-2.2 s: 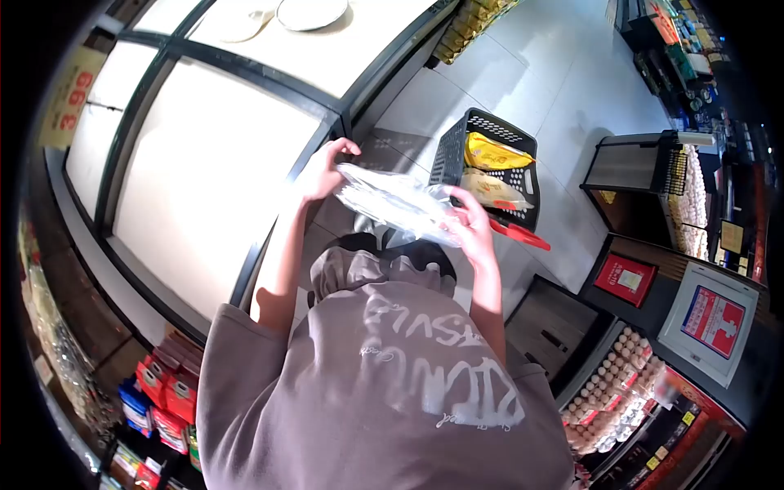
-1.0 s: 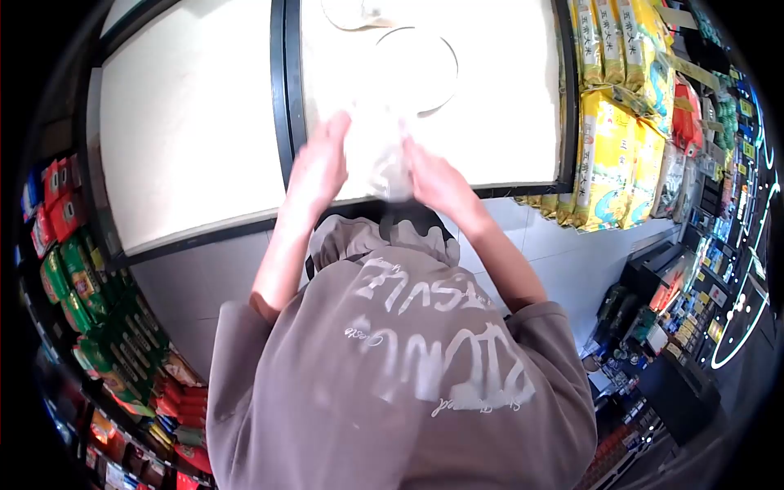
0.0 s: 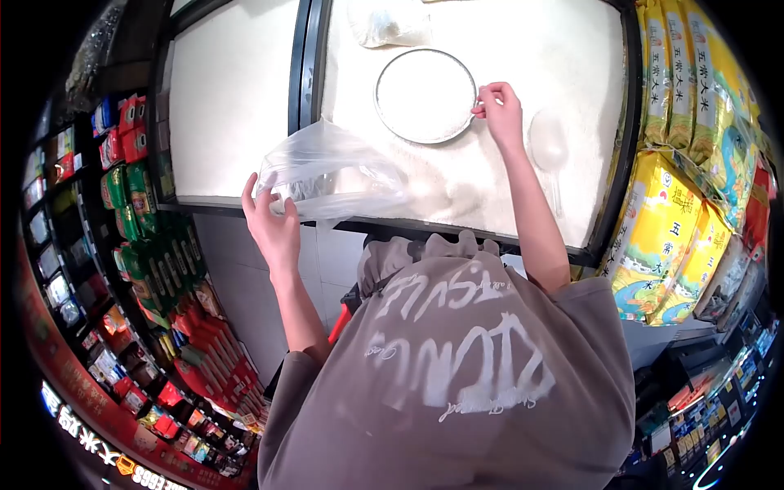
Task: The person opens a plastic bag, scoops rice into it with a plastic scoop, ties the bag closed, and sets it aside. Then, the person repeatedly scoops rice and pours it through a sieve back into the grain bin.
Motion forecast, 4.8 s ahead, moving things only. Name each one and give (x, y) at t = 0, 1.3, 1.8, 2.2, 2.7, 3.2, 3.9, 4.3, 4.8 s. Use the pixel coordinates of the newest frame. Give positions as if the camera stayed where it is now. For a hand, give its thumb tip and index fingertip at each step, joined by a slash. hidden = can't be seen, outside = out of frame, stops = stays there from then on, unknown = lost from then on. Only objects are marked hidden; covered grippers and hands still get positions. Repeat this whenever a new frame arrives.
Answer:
clear plastic bag: (331, 174) (366, 163) (403, 151) (399, 148) (395, 134) (414, 128) (447, 157) (437, 152) (440, 149)
stainless steel bowl: (425, 96) (466, 145) (417, 157) (415, 140) (423, 128) (418, 112) (412, 141) (421, 136) (425, 137)
left hand: (284, 202)/(274, 177) (380, 110)/(365, 115) (453, 105)/(441, 91) (390, 132)/(382, 112) (371, 114)/(367, 115) (451, 193)/(450, 183) (531, 180)/(531, 172) (420, 209)/(409, 217) (399, 189)/(410, 191)
right hand: (483, 89)/(480, 92) (514, 174)/(515, 177) (470, 176)/(477, 179) (467, 161)/(474, 165) (473, 154)/(477, 158) (462, 140)/(469, 146) (454, 164)/(454, 157) (459, 161)/(454, 154) (490, 119)/(489, 132)

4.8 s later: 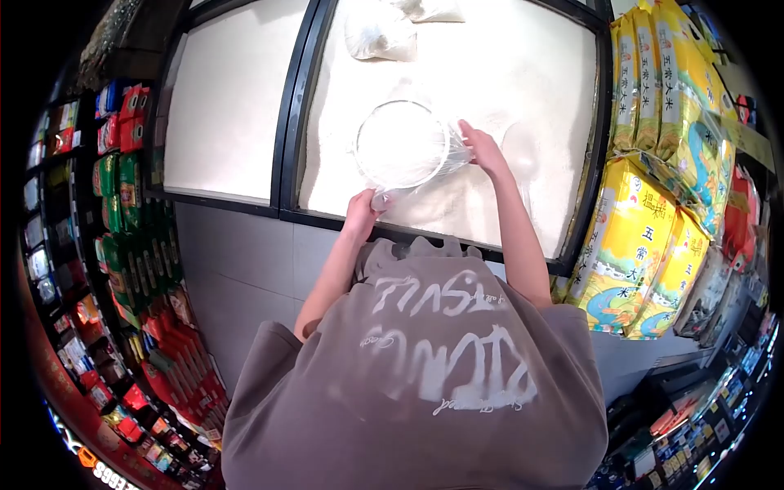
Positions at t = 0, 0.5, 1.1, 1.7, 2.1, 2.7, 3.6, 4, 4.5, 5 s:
clear plastic bag: (414, 153) (389, 165) (380, 147) (380, 128) (392, 145) (399, 159) (392, 157) (389, 143) (388, 133) (374, 136)
stainless steel bowl: (402, 145) (396, 164) (392, 152) (390, 135) (392, 141) (395, 155) (395, 161) (394, 156) (382, 151) (388, 167)
left hand: (372, 190)/(383, 192) (327, 144)/(314, 159) (327, 146)/(312, 134) (375, 146)/(348, 140) (376, 145)/(349, 143) (374, 170)/(340, 143) (349, 108)/(331, 115) (330, 90)/(332, 93) (337, 130)/(339, 130) (335, 145)/(338, 144)
right hand: (461, 126)/(461, 141) (439, 138)/(447, 159) (438, 134)/(437, 138) (409, 112)/(431, 121) (417, 112)/(439, 132) (438, 131)/(449, 117) (419, 107)/(426, 104) (442, 85)/(447, 89) (457, 94)/(464, 92) (390, 139)/(379, 128)

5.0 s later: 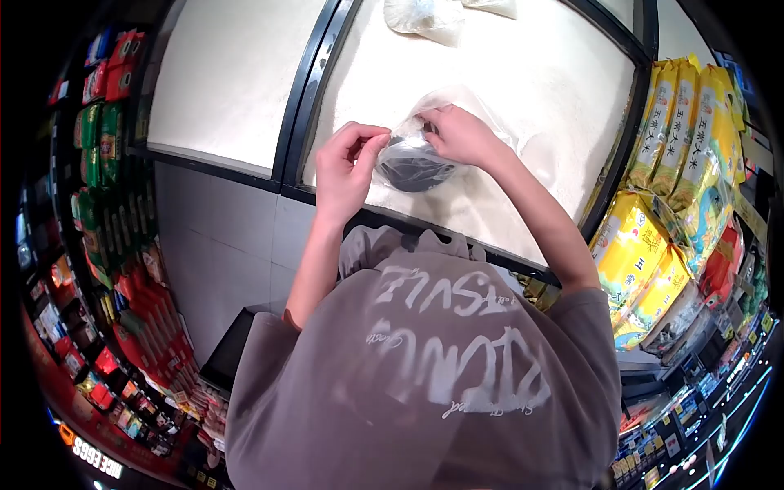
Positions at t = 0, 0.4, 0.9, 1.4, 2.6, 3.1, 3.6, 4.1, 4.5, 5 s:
clear plastic bag: (429, 137) (433, 134) (418, 147) (433, 144) (429, 149) (422, 157) (421, 167) (406, 191) (424, 170) (423, 167)
stainless steel bowl: (415, 159) (415, 144) (414, 155) (432, 148) (429, 152) (425, 158) (443, 211) (484, 141) (458, 49) (438, 76)
left hand: (382, 138)/(384, 137) (374, 126)/(377, 126) (364, 105)/(368, 106) (374, 107)/(377, 108) (374, 122)/(379, 121) (367, 131)/(370, 132) (377, 183)/(377, 182) (363, 178)/(366, 176) (373, 179)/(370, 171) (371, 181)/(374, 174)
right hand: (429, 133)/(417, 117) (425, 144)/(422, 102) (427, 167)/(425, 111) (432, 145)/(427, 95) (458, 109)/(451, 105) (439, 145)/(439, 145) (483, 189)/(477, 187) (561, 134)/(549, 129) (497, 63)/(490, 61) (494, 130)/(499, 112)

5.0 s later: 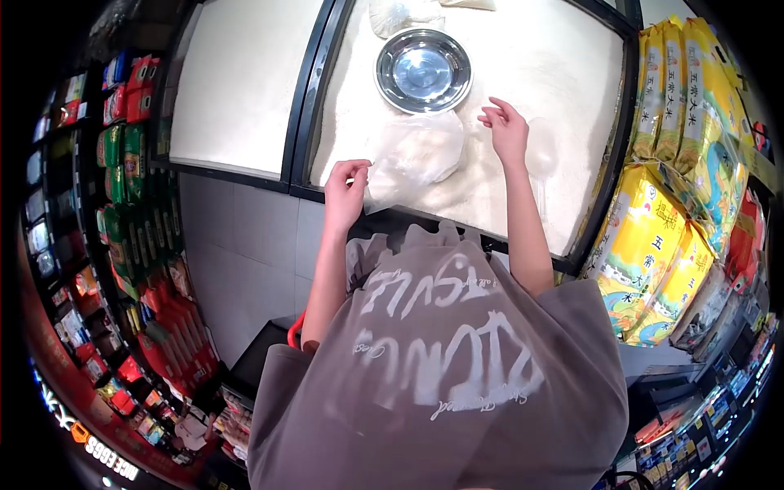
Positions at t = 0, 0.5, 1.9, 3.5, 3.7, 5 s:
clear plastic bag: (414, 156) (403, 151) (402, 136) (431, 167) stops
left hand: (363, 171)/(366, 164) (327, 133)/(334, 128) (384, 150)/(392, 150) (347, 155)/(349, 149) (358, 178)/(363, 186) (354, 184)/(359, 200)
right hand: (482, 114)/(485, 96) (463, 124)/(455, 118) (398, 153)/(395, 147) (542, 189)/(557, 182) (538, 208)/(552, 200) (566, 188)/(560, 186)

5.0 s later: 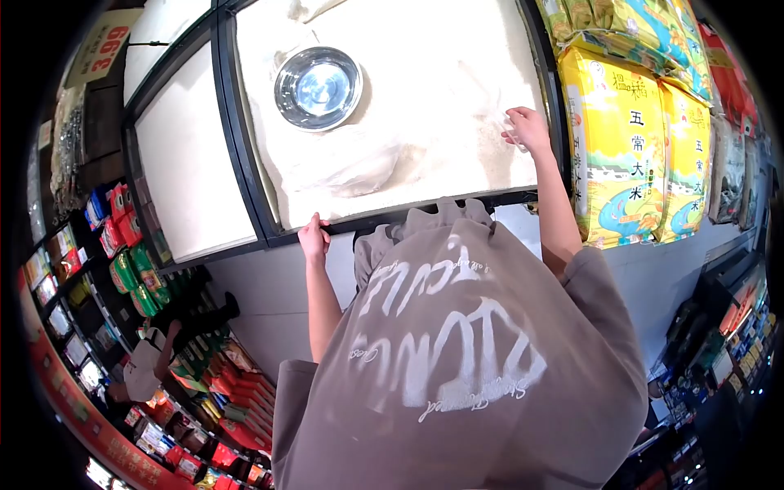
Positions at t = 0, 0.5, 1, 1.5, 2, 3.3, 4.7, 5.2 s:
clear plastic bag: (353, 168) (353, 168) (353, 168) (348, 161) (348, 163) (346, 167) (340, 142) (313, 158)
translucent plastic scoop: (481, 98) (449, 101) (474, 104) (453, 112) (372, 157) (454, 85) stops
left hand: (314, 212)/(326, 224) (313, 212)/(326, 225) (342, 216)/(348, 229) (361, 187)/(363, 174) (373, 198)/(377, 185) (307, 173)/(307, 173) (312, 141)/(305, 117) (270, 184)/(241, 143)
right hand: (508, 113)/(504, 114) (474, 127)/(489, 122) (495, 147)/(505, 146) (492, 160)/(492, 155) (434, 163)/(438, 143) (371, 150)/(379, 134) (363, 122)/(367, 107) (367, 126)/(362, 71)

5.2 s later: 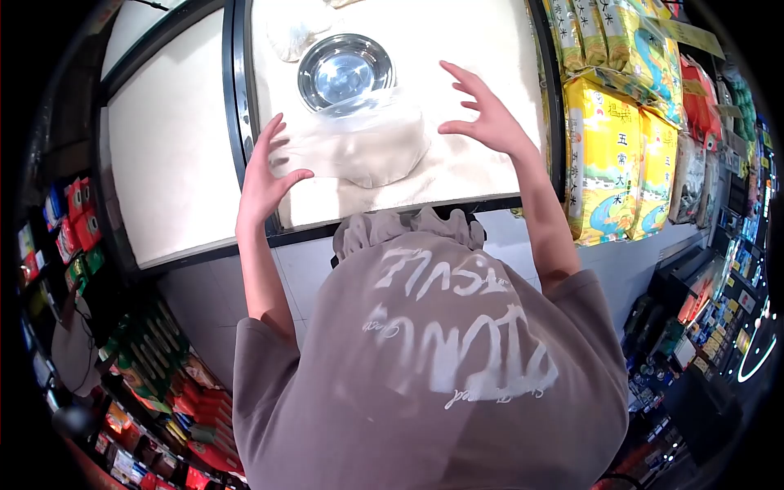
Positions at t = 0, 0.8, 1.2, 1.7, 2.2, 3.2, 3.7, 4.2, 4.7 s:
clear plastic bag: (368, 145) (396, 152) (412, 172) (413, 197) (400, 174) (401, 179) (402, 160) (422, 159) (414, 156)
left hand: (309, 168)/(281, 116) (284, 155)/(284, 145) (325, 205)/(326, 194) (321, 208)/(322, 200) (305, 193)/(305, 187) (298, 199)/(297, 192) (293, 172)/(285, 162) (348, 199)/(331, 146) (374, 188)/(366, 131)
right hand: (438, 121)/(443, 68) (507, 126)/(506, 104) (505, 188)/(503, 181) (512, 195)/(513, 172) (498, 175)/(491, 164) (498, 180)/(494, 169) (496, 159)/(496, 148) (458, 191)/(486, 145) (417, 180)/(423, 141)

